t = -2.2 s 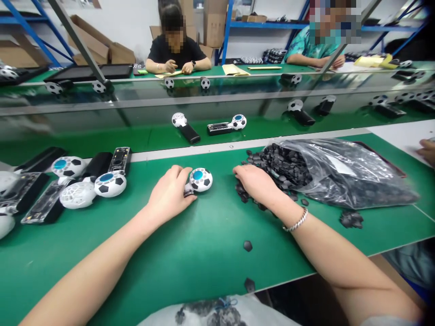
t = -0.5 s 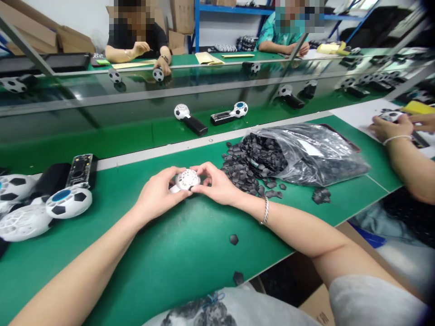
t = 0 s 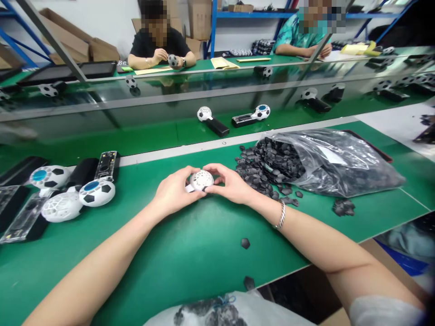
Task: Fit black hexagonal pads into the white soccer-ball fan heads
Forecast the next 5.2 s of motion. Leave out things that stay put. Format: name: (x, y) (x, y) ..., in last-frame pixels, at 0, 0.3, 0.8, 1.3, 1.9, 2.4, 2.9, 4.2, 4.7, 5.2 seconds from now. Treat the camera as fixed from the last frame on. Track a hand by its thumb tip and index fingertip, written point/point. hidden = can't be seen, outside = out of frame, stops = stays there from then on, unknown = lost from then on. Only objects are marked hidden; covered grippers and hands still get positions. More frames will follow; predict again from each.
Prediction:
small black pad: hidden hidden hidden (215, 183) (204, 192) (204, 192) hidden hidden hidden hidden
left hand: (204, 193)/(201, 174) (204, 191)/(201, 174) (196, 193)/(202, 173) (183, 187)/(203, 173) (206, 197)/(201, 173) (202, 194)/(201, 174) (203, 198)/(201, 173) (207, 199)/(209, 185) (210, 202)/(208, 186) (196, 196)/(196, 176)
right hand: (205, 191)/(203, 170) (205, 190)/(203, 172) (237, 160)/(237, 161) (217, 181)/(215, 182) (205, 191)/(206, 191) (202, 194)/(203, 179) (242, 170)/(241, 166) (205, 198)/(205, 177) (222, 169)/(222, 166) (227, 166)/(222, 163)

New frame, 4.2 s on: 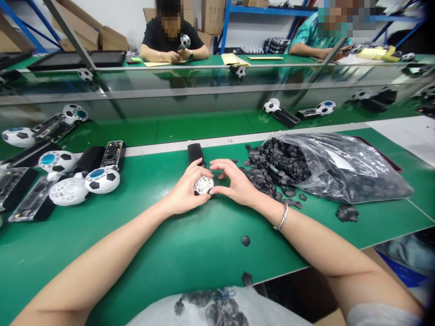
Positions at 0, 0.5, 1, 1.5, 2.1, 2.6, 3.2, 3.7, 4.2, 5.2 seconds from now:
soccer-ball fan with black handle: (200, 174) (201, 174) (198, 170) (209, 177) (208, 181) (216, 150) (226, 121) stops
soccer-ball fan with black handle: (107, 169) (107, 169) (107, 169) (107, 169) (107, 169) (107, 169) (125, 176) (180, 178) (180, 187) (198, 184)
left hand: (210, 194)/(213, 180) (213, 198)/(213, 181) (200, 190)/(201, 170) (204, 197)/(207, 176) (207, 193)/(208, 175) (155, 171)/(144, 145) (144, 193)/(136, 174) (184, 190)/(192, 166) (181, 194)/(181, 181) (202, 195)/(200, 165)
right hand: (209, 192)/(210, 172) (227, 166)/(227, 163) (232, 163)/(227, 160) (213, 190)/(209, 194) (205, 188)/(208, 171) (219, 158)/(219, 146) (240, 165)/(238, 155) (242, 170)/(237, 169) (232, 168)/(231, 169) (226, 181)/(219, 180)

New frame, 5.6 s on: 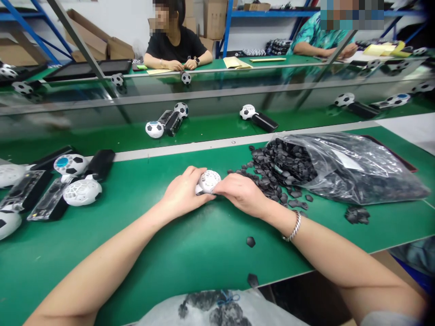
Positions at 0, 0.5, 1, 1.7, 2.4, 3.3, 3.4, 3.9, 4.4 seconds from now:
small black pad: hidden hidden hidden (227, 184) (216, 194) (216, 194) (215, 194) (222, 190) (214, 194)
left hand: (212, 196)/(208, 171) (213, 193)/(208, 173) (211, 194)/(209, 173) (193, 186)/(215, 174) (216, 198)/(215, 173) (215, 200)/(214, 174) (216, 200)/(214, 174) (209, 200)/(214, 174) (217, 200)/(215, 174)
right hand: (219, 192)/(214, 194) (216, 188)/(213, 172) (224, 178)/(223, 174) (227, 184)/(225, 183) (216, 195)/(221, 191) (217, 195)/(217, 190) (218, 196)/(216, 195) (222, 192)/(221, 194) (218, 195)/(215, 195)

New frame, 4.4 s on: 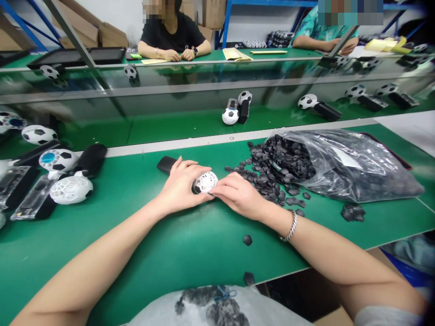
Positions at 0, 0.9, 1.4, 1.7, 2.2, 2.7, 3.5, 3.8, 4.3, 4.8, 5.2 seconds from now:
soccer-ball fan with black handle: (194, 179) (197, 179) (192, 180) (193, 179) (199, 173) (198, 175) (200, 177) (201, 176) (203, 176) (206, 177) (197, 165)
left hand: (213, 198)/(212, 171) (209, 196)/(210, 173) (209, 194)/(208, 173) (210, 198)/(209, 172) (200, 196)/(214, 172) (197, 197)/(213, 175) (211, 202)/(216, 179) (214, 196)/(217, 179) (213, 197)/(215, 180) (211, 197)/(215, 181) (196, 186)/(199, 164)
right hand: (215, 194)/(211, 193) (211, 194)/(207, 172) (209, 194)/(207, 171) (219, 177)/(219, 168) (224, 172)/(224, 167) (221, 174)/(219, 174) (214, 192)/(209, 194) (210, 193)/(213, 185) (209, 193)/(209, 168) (216, 181)/(214, 169) (243, 165)/(237, 165)

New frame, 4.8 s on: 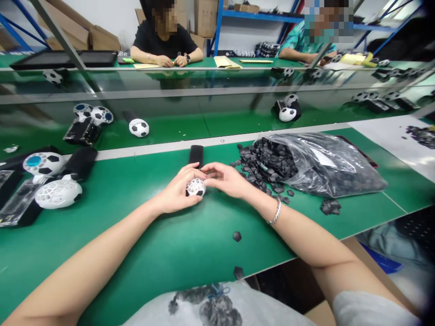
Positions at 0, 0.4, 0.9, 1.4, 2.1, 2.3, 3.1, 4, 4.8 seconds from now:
soccer-ball fan with black handle: (196, 176) (187, 164) (192, 176) (196, 178) (175, 182) (173, 181) (212, 112) (235, 106) (235, 106)
soccer-ball fan with black handle: (67, 181) (67, 181) (67, 181) (67, 181) (67, 181) (67, 181) (72, 180) (171, 166) (183, 187)
left hand: (203, 197)/(206, 181) (188, 186)/(191, 165) (193, 196)/(200, 174) (196, 196)/(202, 174) (199, 193)/(201, 175) (198, 189)/(193, 167) (79, 192)/(64, 176) (173, 175)/(175, 155) (184, 200)/(189, 169)
right hand: (207, 182)/(205, 170) (234, 166)/(228, 166) (230, 161)/(226, 160) (204, 192)/(204, 194) (200, 189)/(204, 178) (214, 188)/(206, 169) (221, 132)/(224, 122) (235, 174)/(231, 173) (232, 173)/(227, 173)

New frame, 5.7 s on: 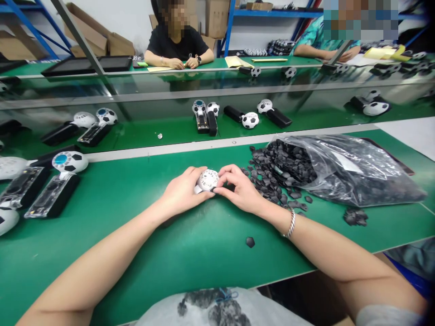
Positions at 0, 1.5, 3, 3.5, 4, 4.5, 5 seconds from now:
left hand: (212, 194)/(208, 169) (193, 188)/(213, 170) (205, 198)/(215, 178) (204, 198)/(215, 179) (203, 199)/(215, 180) (214, 198)/(217, 182) (214, 201)/(215, 179)
right hand: (215, 189)/(218, 188) (224, 187)/(219, 188) (235, 174)/(229, 175) (228, 179)/(223, 174) (219, 192)/(220, 192) (213, 195)/(218, 192) (214, 197)/(209, 198)

